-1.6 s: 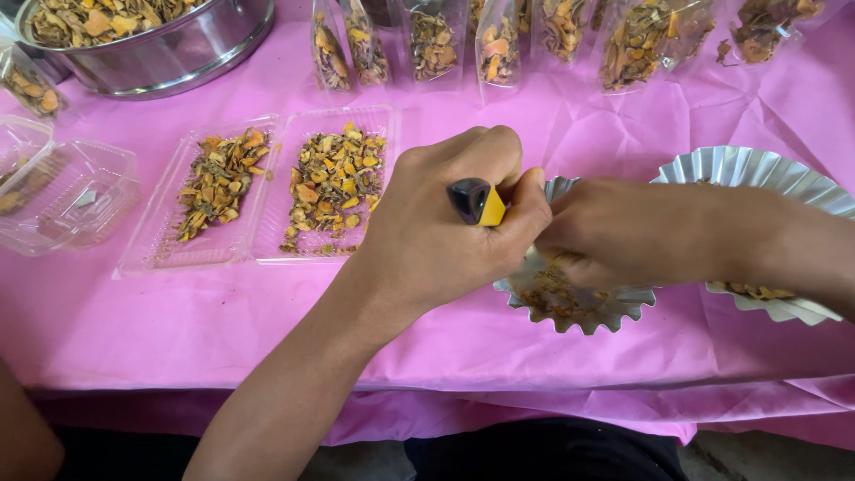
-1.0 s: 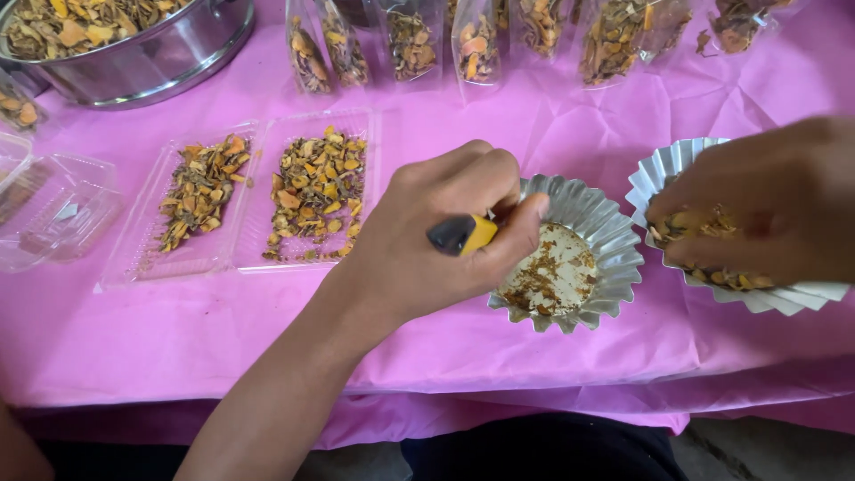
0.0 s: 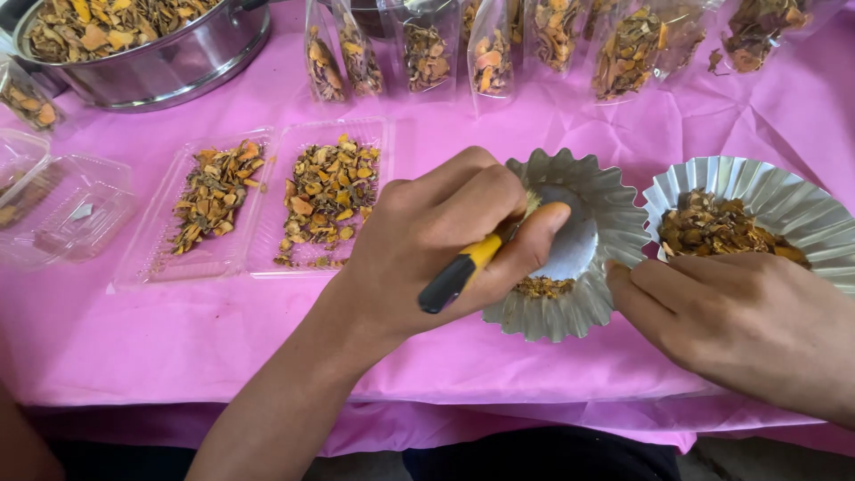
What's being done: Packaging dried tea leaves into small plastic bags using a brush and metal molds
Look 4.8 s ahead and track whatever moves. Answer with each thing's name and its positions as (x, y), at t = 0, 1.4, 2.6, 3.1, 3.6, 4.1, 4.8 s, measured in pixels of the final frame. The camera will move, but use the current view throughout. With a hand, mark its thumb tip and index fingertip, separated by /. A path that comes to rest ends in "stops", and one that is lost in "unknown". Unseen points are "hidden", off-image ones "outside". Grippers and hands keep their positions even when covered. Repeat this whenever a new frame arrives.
yellow-handled brush: (486, 246) (422, 249) (92, 345) (89, 363) (86, 374) (87, 376) (255, 303)
small fluted metal mold: (561, 244) (556, 218) (531, 200) (358, 136) (235, 185) (202, 189) (195, 188)
left hand: (555, 208)/(500, 228) (518, 173)/(482, 201) (87, 313)/(101, 275) (30, 359)/(70, 338) (16, 378)/(52, 360) (12, 380)/(39, 361) (272, 264)/(272, 250)
right hand: (646, 289)/(624, 279) (670, 257)/(638, 259) (570, 143)/(609, 164) (411, 54)/(431, 58) (301, 123)/(286, 156) (244, 167)/(274, 221) (258, 162)/(269, 208)

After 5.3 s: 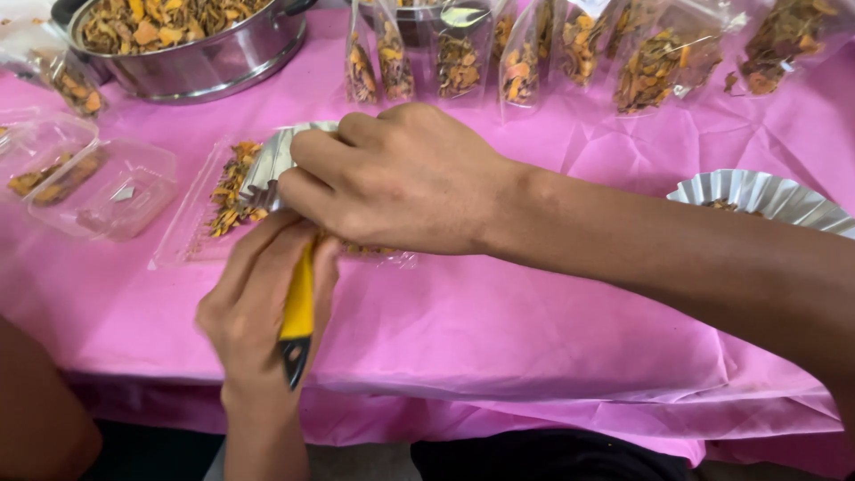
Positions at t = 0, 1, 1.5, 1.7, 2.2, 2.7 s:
yellow-handled brush: (302, 274) (468, 162) (467, 145) (455, 136) (488, 179) (481, 172)
small fluted metal mold: (281, 167) (596, 273) stops
large fluted metal mold with dried leaves: (761, 204) (761, 204) (761, 204) (761, 204) (761, 204) (793, 207)
small orange dried leaf piece: (533, 208) (533, 208) (527, 192) (663, 152) hidden hidden
left hand: (336, 235)/(314, 229) (501, 154)/(484, 164) (504, 128)/(502, 124) (494, 117)/(496, 113) (528, 159)/(528, 152) (519, 153)/(520, 152)
right hand: (315, 159)/(332, 185) (537, 168)/(548, 176) (524, 194)/(527, 192) (641, 147)/(676, 157) (779, 191)/(774, 190) (794, 157)/(804, 168)

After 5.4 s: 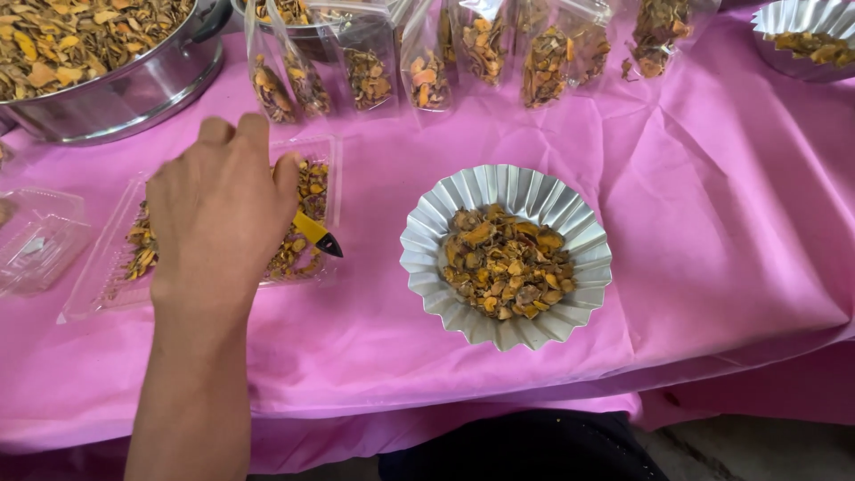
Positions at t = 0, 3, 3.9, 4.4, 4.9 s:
clear plastic zip bag: hidden (555, 98) (531, 69) (554, 57) (499, 76)
left hand: (282, 157)/(254, 139) (441, 116)/(431, 91) (533, 134)/(458, 152) (506, 17)/(514, 81) outside/(488, 53)

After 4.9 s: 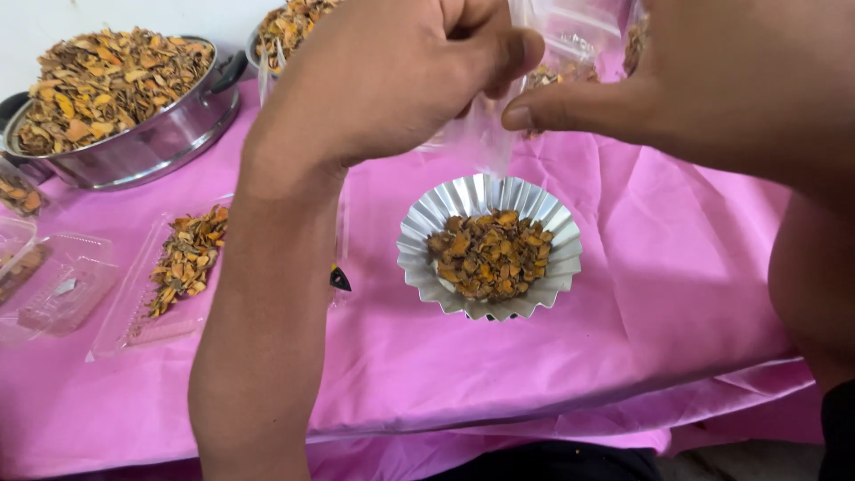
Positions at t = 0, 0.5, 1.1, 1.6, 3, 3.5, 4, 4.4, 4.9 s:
clear plastic zip bag: (488, 114) (549, 198) (542, 198) (518, 226) (520, 131) (520, 132) (524, 136) (521, 131) (527, 128)
left hand: (526, 43)/(476, 95) (572, 204)/(541, 240) (510, 234)/(470, 246) (495, 243)/(454, 250) (493, 179)/(491, 152) (510, 192)/(492, 161) (510, 201)/(496, 160) (499, 190)/(494, 154) (499, 191)/(494, 155)
right hand: (502, 110)/(551, 47) (560, 245)/(576, 269) (578, 216)/(617, 246) (505, 303)/(518, 148) (602, 133)/(607, 115) (596, 105)/(591, 86) (592, 109)/(601, 94) (591, 111)/(617, 80) (593, 114)/(632, 83)

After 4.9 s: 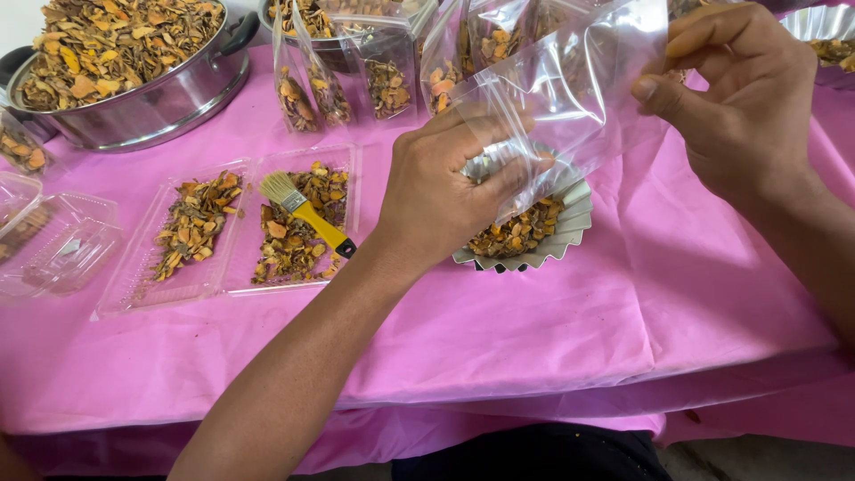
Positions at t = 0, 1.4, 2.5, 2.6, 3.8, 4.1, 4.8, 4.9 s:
clear plastic zip bag: (561, 96) (556, 93) (578, 104) (584, 107) (583, 119) (583, 120) (582, 117) (581, 109)
left hand: (529, 162)/(528, 121) (539, 156)/(536, 114) (540, 166)/(542, 120) (546, 168)/(543, 119) (545, 171)/(546, 129) (543, 172)/(546, 123) (543, 170)/(542, 130) (539, 167)/(545, 135)
right hand: (631, 85)/(678, 52) (632, 77)/(644, 44) (691, 101)/(670, 85) (703, 112)/(671, 93) (683, 137)/(648, 126) (672, 137)/(647, 138) (670, 120)/(645, 109) (676, 129)/(640, 89)

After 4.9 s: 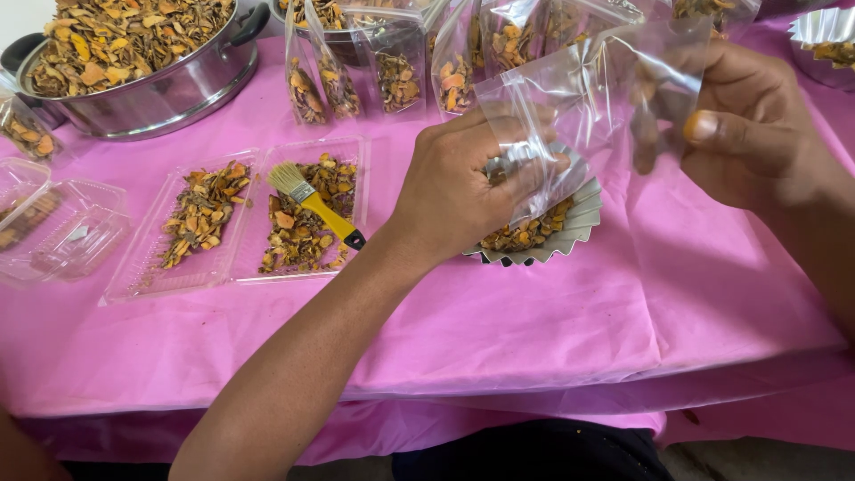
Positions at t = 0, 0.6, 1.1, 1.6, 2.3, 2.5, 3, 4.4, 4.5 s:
clear plastic zip bag: (592, 107) (591, 130) (591, 118) (597, 104) (598, 97) (596, 92) (591, 108) (581, 81) (591, 79)
left hand: (548, 164)/(555, 132) (571, 176)/(569, 138) (567, 172)/(554, 149) (562, 172)/(562, 133) (563, 172)/(557, 147) (563, 168)/(554, 142) (563, 170)/(549, 153) (530, 142)/(517, 140) (525, 140)/(518, 122)
right hand: (687, 128)/(652, 88) (622, 119)/(685, 144) (616, 107)/(676, 82) (629, 92)/(712, 109) (647, 76)/(710, 30) (666, 80)/(659, 69) (636, 80)/(711, 72) (717, 41)/(705, 48) (718, 50)/(711, 62)

